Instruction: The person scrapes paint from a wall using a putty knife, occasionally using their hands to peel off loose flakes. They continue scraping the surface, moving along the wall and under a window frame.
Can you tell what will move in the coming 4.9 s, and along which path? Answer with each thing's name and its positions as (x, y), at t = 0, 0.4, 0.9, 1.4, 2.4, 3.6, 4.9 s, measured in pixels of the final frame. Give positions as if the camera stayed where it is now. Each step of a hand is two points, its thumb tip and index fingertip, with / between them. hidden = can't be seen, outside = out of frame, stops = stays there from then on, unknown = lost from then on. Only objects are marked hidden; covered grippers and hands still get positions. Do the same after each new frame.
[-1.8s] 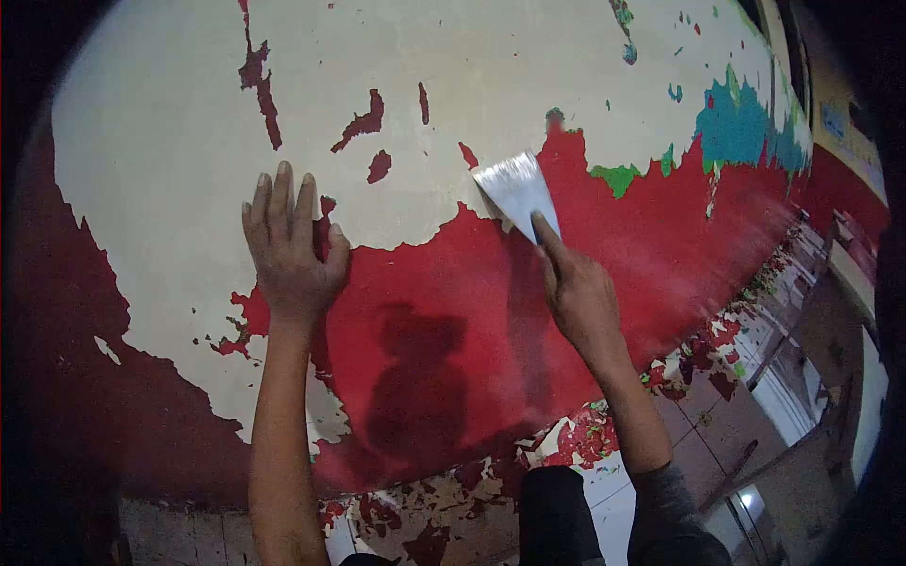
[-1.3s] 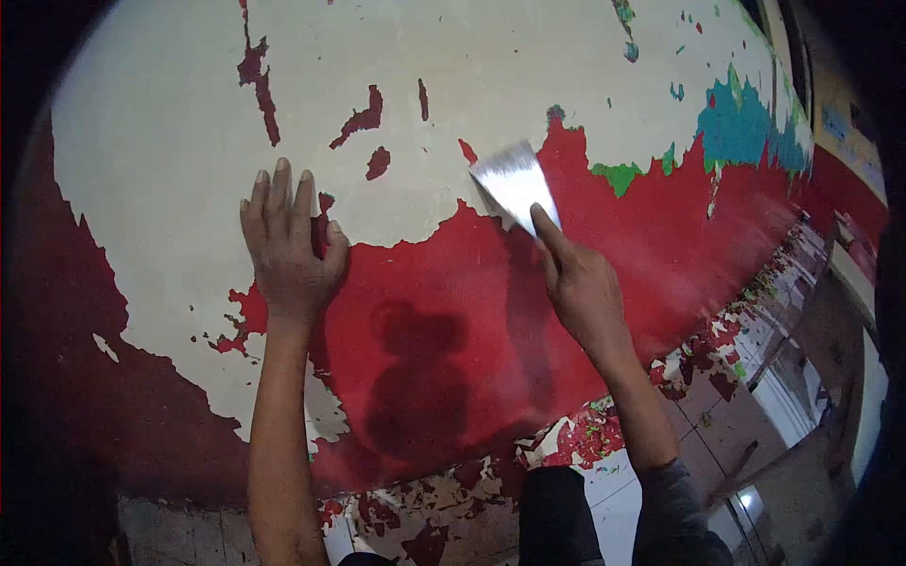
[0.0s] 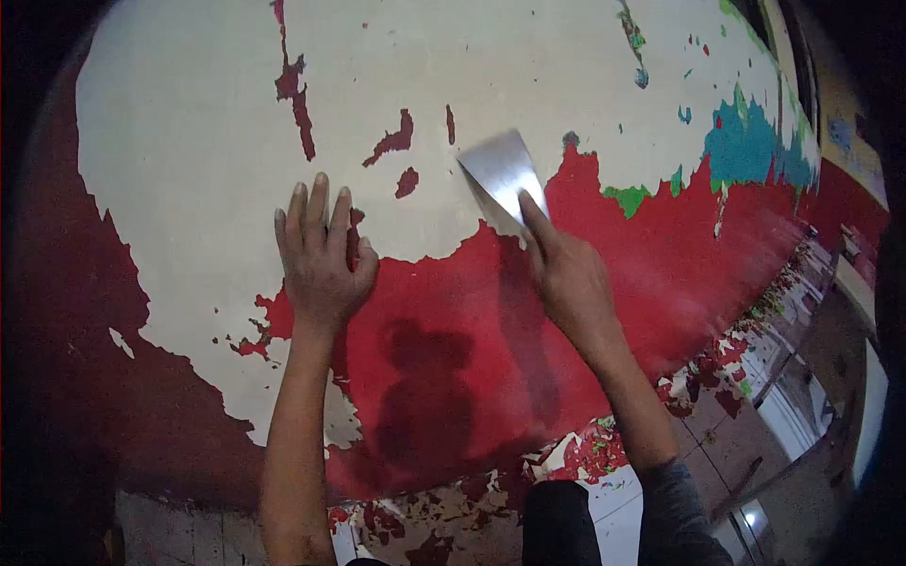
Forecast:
metal putty knife: (515, 190) (510, 206) (496, 202) (494, 205) (465, 223) (478, 270) (423, 216)
left hand: (352, 241)/(343, 188) (381, 231)/(364, 176) (451, 202)/(456, 149) (449, 204)/(456, 156) (372, 221)/(371, 165) (344, 306)/(320, 267) (360, 313)/(311, 273)
right hand: (530, 239)/(531, 198) (520, 248)/(522, 207) (501, 244)/(507, 197) (500, 248)/(506, 205) (479, 287)/(481, 237) (498, 303)/(504, 259) (471, 234)/(453, 198)

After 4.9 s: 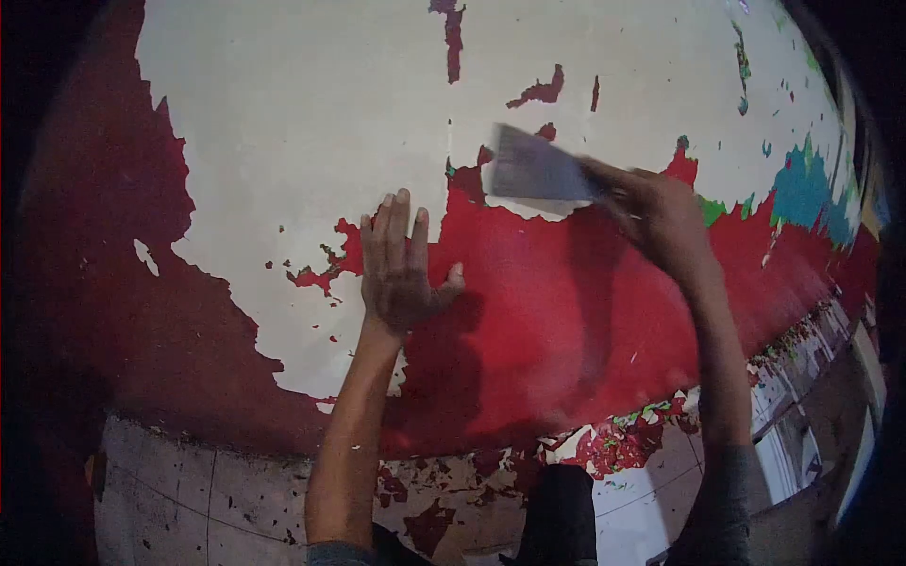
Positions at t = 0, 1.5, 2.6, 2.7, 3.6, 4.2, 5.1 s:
metal putty knife: (558, 174) (561, 205) (407, 362) (392, 298) (364, 316) (375, 314) (385, 352)
left hand: (454, 261)/(419, 205) (401, 287)/(360, 250) (286, 270)/(255, 236) (286, 272)/(256, 238) (284, 295)/(260, 264) (306, 302)/(292, 266) (299, 298)/(288, 266)
right hand: (603, 204)/(591, 165) (600, 225)/(576, 187) (415, 392)/(431, 355) (399, 363)/(419, 324) (387, 367)/(400, 326) (371, 366)/(401, 330) (380, 378)/(408, 344)

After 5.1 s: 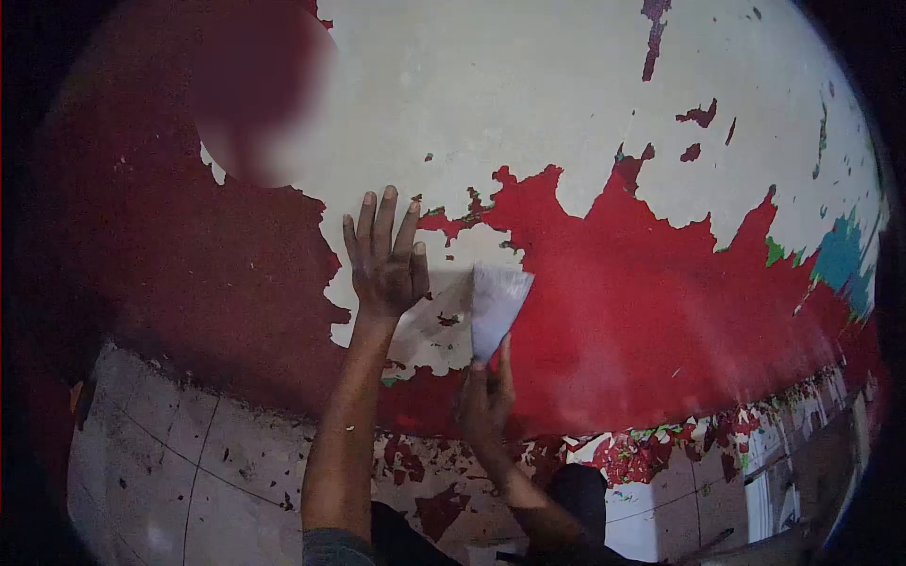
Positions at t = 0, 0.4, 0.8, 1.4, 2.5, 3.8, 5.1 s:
metal putty knife: (493, 320) (510, 266) (510, 307) (519, 306) (525, 308) (514, 309) (472, 356)
right hand: (486, 346)/(514, 316) (494, 333)/(519, 299) (499, 343)/(525, 311) (511, 350)/(529, 320) (518, 352)/(540, 323) (506, 344)/(525, 309) (493, 396)/(496, 365)

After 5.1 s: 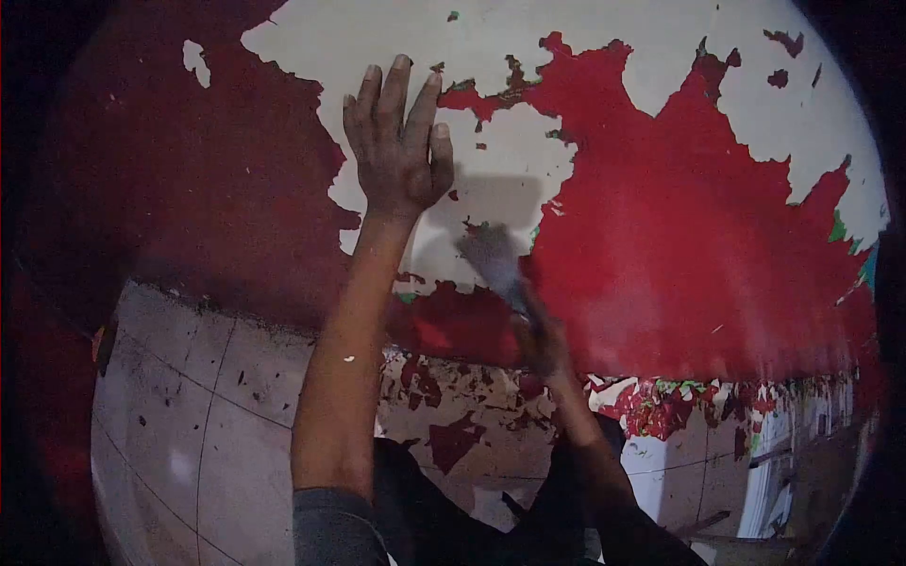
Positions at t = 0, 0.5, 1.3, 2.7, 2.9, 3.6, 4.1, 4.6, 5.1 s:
metal putty knife: (503, 275) (478, 286) (482, 272) (403, 283) (399, 297) (415, 292) (523, 228) (619, 266) (480, 295)
left hand: (437, 125)/(435, 77) (454, 140)/(440, 79) unknown
right hand: (523, 325)/(530, 288) (511, 289)/(501, 277) (481, 285)/(512, 272) (423, 296)/(424, 291) (418, 307)/(410, 294) (447, 293)/(442, 279) (549, 234)/(553, 214) (658, 312)/(662, 296) (486, 364)/(490, 333)

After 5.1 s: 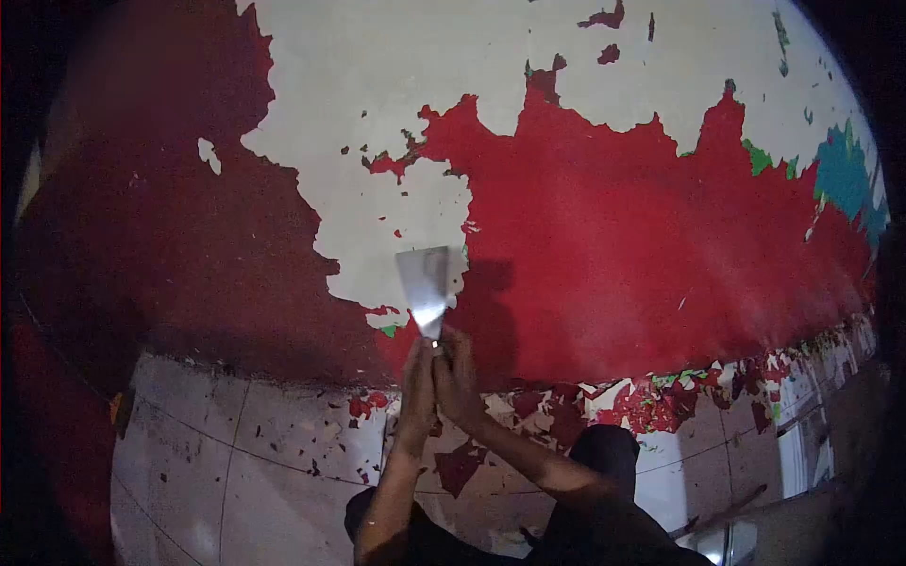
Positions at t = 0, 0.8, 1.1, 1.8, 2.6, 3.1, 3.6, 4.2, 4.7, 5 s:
metal putty knife: (426, 300) (410, 283) (413, 271) (418, 270) (433, 282) (432, 288) (403, 286) (407, 281) (400, 291) (411, 290)
left hand: (424, 344)/(444, 345) (384, 307)/(381, 295) (391, 295)/(388, 281) (385, 296)/(385, 273) (390, 300)/(389, 283) (388, 309)/(390, 288) (381, 307)/(382, 290) (384, 304)/(387, 286) (379, 309)/(373, 296) (390, 309)/(387, 295)
right hand: (438, 351)/(440, 329) (529, 173)/(527, 146) (530, 179)/(517, 150) (523, 184)/(515, 154) (528, 183)/(523, 154) stops

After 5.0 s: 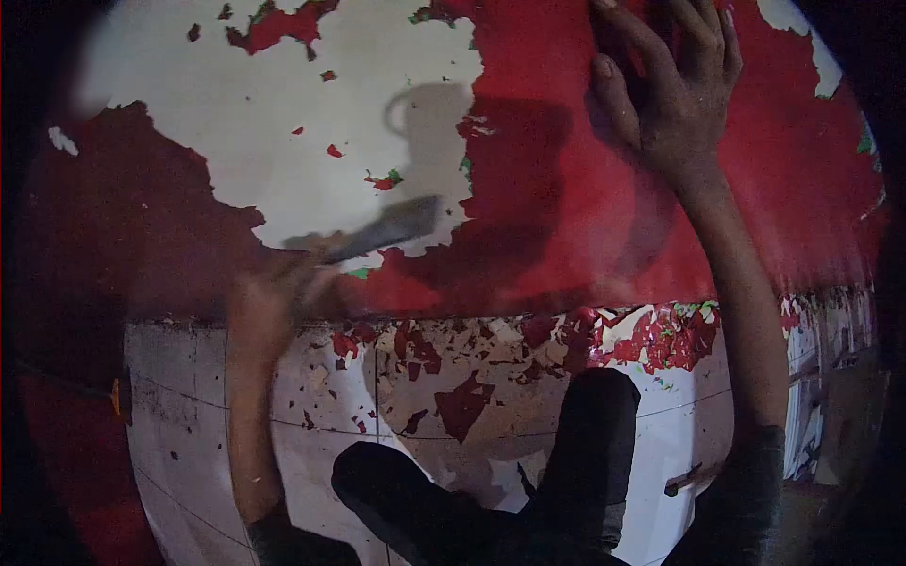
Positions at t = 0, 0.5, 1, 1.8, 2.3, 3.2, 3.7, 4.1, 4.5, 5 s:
metal putty knife: (377, 235) (426, 244) (369, 247) (379, 251) (411, 244) (358, 247) (428, 236) (425, 236) (361, 237) (394, 178)
left hand: (346, 275)/(338, 248) (359, 281)/(353, 251) (329, 290)/(330, 264) (343, 291)/(335, 265) (362, 288)/(353, 265) (343, 287)/(335, 268) (380, 284)/(367, 264) (379, 288)/(368, 267) (356, 283)/(341, 263) (315, 233)/(304, 205)

